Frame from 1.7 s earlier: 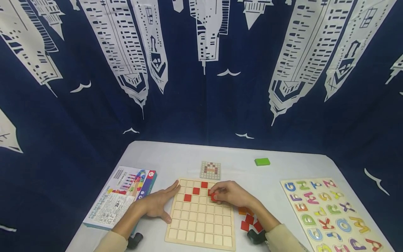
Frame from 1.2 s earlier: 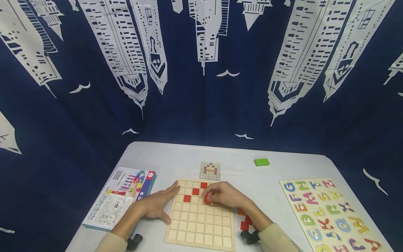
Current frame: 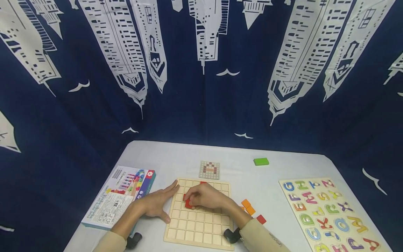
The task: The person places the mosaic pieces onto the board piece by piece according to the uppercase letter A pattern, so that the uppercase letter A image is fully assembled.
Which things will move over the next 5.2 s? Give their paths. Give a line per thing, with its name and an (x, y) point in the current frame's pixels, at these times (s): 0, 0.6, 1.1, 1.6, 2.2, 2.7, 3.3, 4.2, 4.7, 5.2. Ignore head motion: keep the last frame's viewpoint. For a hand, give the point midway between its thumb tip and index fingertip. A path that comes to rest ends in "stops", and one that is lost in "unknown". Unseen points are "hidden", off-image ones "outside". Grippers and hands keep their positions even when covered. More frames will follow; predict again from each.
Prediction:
right hand: (192, 201) (190, 201) (189, 203) (189, 204) (189, 204) (188, 203) (199, 202) (221, 200) (230, 200) (249, 206)

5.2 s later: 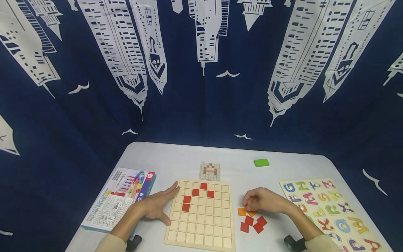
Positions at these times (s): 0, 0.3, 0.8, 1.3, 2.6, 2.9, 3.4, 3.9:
red square mosaic tile: (262, 221) (262, 221) (262, 221) (262, 221) (263, 217) (258, 213) (248, 210) (241, 208)
right hand: (250, 207) (258, 211) (265, 217) (266, 221) (266, 215) (262, 211) (252, 208) (244, 207)

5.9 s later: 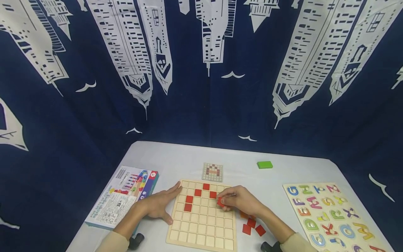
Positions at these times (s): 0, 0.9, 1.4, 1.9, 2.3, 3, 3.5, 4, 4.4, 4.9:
red square mosaic tile: (221, 202) (211, 205) (204, 208) (199, 210) (194, 212) (190, 216) (187, 216) stops
right hand: (224, 200) (215, 203) (208, 206) (204, 207) (198, 208) (193, 213) stops

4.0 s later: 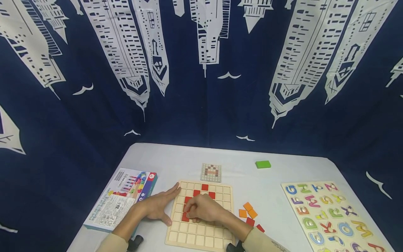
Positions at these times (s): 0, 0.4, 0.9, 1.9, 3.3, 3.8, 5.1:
right hand: (190, 214) (190, 215) (190, 215) (220, 203) (255, 222) (254, 225) (255, 225)

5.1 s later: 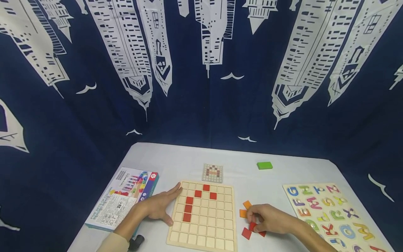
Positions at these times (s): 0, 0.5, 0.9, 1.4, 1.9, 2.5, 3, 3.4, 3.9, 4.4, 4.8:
red square mosaic tile: (253, 226) (252, 225) (250, 222) (242, 220) (232, 213) (227, 206) (224, 204) (222, 204) stops
right hand: (257, 227) (255, 223) (252, 220) (245, 218) (235, 211) (230, 204) (226, 201) stops

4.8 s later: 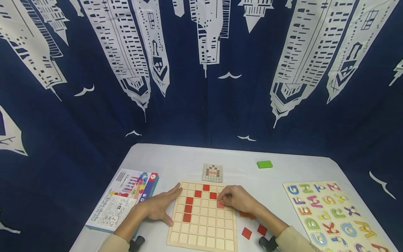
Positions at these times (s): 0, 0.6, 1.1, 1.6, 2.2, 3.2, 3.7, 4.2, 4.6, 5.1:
right hand: (224, 201) (225, 201) (225, 201) (233, 208) (247, 228) (249, 233) (246, 231) (247, 231) (247, 230) (245, 225)

